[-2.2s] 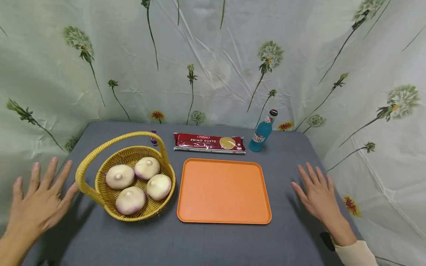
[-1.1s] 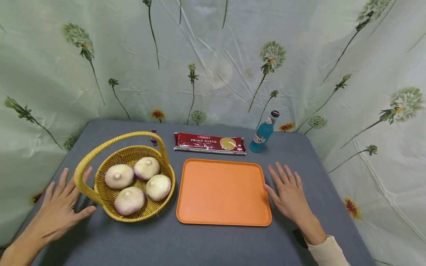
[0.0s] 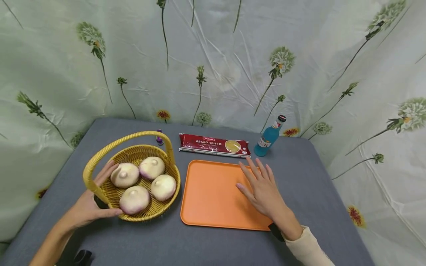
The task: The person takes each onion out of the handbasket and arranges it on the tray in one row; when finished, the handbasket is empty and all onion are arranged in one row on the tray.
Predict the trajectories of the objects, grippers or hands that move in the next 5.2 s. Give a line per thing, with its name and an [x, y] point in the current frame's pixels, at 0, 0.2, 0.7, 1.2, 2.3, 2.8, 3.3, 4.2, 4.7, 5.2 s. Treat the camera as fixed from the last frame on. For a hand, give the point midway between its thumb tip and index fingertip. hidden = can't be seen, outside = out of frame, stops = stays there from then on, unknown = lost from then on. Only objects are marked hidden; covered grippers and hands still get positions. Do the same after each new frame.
right hand: [236, 175] [226, 172] [209, 172] [190, 177] [160, 186] [155, 186] [155, 190] [154, 191] stops

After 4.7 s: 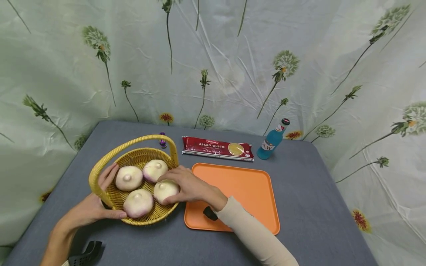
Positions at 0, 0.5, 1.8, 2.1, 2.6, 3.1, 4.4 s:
white and purple onion: [166, 192] [166, 192] [184, 182] [192, 179] [199, 175] [204, 174] [203, 173]
right hand: [157, 194] [157, 195] [178, 185] [186, 182] [194, 177] [197, 175] [196, 173]

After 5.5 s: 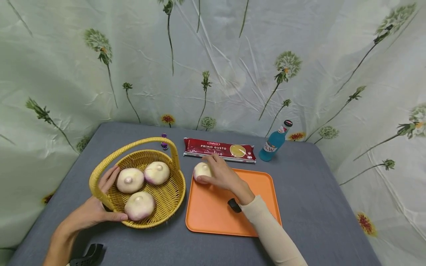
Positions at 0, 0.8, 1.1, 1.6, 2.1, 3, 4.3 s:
right hand: [198, 170] [192, 171] [188, 174] [178, 182] [162, 193] [140, 205] [136, 209]

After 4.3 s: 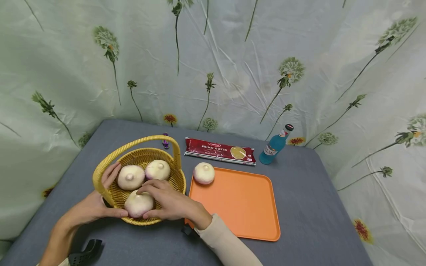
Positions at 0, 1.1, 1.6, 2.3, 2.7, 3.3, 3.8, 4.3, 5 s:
white and purple onion: [139, 204] [141, 204] [142, 203] [149, 193] [160, 186] [182, 178] [195, 175] [207, 171] [220, 169]
right hand: [137, 206] [135, 204] [136, 204] [144, 194] [157, 187] [179, 180] [192, 176] [205, 173] [217, 169]

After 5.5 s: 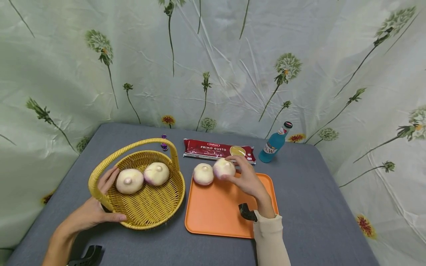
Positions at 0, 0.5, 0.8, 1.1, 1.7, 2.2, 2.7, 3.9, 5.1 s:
right hand: [221, 168] [223, 170] [223, 172] [222, 173] [221, 176] [222, 175] [223, 172] [190, 178] [158, 187]

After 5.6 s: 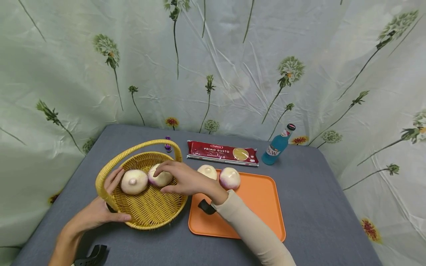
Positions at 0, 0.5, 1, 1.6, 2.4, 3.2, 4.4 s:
white and purple onion: [160, 175] [160, 176] [159, 176] [159, 177] [159, 177] [159, 177] [160, 187]

